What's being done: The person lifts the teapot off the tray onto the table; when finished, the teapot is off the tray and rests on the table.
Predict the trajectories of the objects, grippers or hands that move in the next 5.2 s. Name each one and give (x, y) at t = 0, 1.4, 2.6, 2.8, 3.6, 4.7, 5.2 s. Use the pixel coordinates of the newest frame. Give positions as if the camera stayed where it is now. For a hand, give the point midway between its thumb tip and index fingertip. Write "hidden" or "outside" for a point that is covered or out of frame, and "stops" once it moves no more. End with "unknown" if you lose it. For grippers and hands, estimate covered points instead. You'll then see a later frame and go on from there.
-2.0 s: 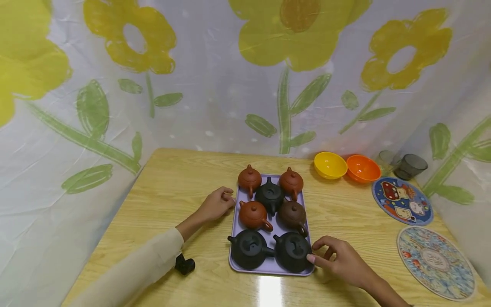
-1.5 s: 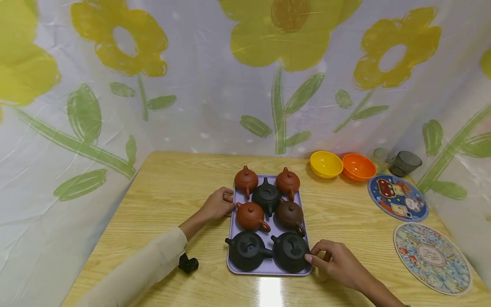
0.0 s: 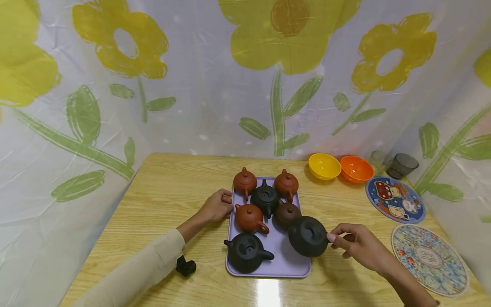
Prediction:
black clay teapot: (308, 235) (320, 203) (317, 192) stops
right hand: (320, 236) (330, 203) (325, 192) (324, 190) (327, 183) (323, 201) (304, 218)

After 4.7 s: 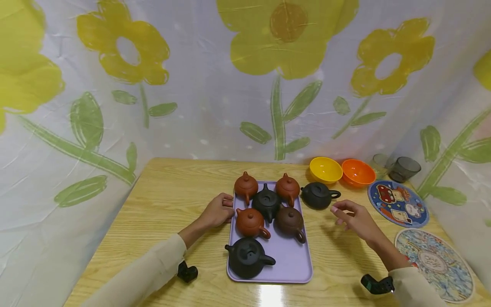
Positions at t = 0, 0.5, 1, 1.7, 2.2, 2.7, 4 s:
dark brown clay teapot: (289, 221) (289, 221) (289, 221) (289, 221) (289, 221) (289, 221) (313, 216)
right hand: (324, 205) (305, 222) (293, 229) (291, 233) (290, 234) (292, 231) (320, 224)

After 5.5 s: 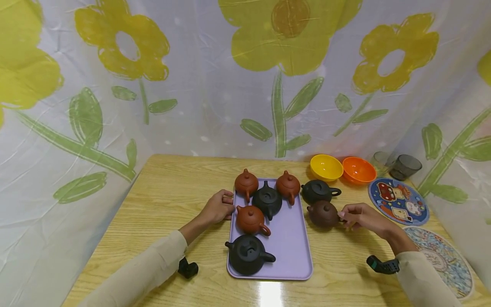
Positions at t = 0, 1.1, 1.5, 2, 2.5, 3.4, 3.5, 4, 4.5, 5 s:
right hand: (333, 216) (329, 215) (329, 215) (330, 216) (331, 216) (340, 202) (339, 202) (317, 214) (287, 239) (271, 254)

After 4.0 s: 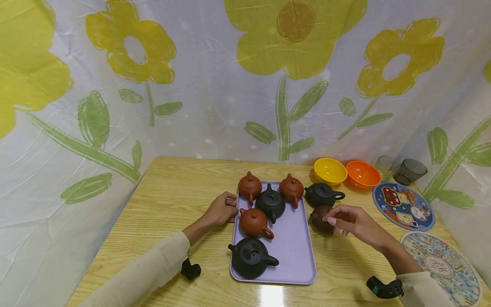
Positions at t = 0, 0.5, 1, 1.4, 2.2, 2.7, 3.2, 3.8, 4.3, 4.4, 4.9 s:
large black clay teapot: (250, 258) (250, 258) (250, 258) (250, 258) (250, 257) (252, 258) (260, 257) (284, 257) (303, 259) (308, 258) (326, 253)
right hand: (321, 217) (291, 242) (274, 256) (268, 260) (263, 261) (265, 261) (275, 258) (300, 257) (319, 258) (322, 257) (341, 253)

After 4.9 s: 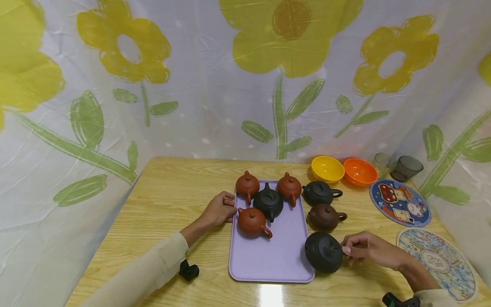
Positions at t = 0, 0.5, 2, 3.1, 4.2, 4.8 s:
large black clay teapot: (325, 252) (332, 251) (335, 245) stops
right hand: (339, 251) (347, 249) (348, 227) (276, 229) (256, 230) (256, 230)

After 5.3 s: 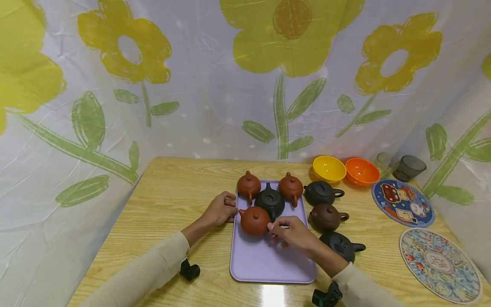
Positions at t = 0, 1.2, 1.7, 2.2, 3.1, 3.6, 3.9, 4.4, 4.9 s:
red clay teapot: (255, 221) (286, 252) (303, 267) (321, 285) (343, 288) stops
right hand: (262, 228) (300, 254) (317, 267) (334, 282) (357, 284) (359, 272) (357, 245) (321, 213) (287, 205)

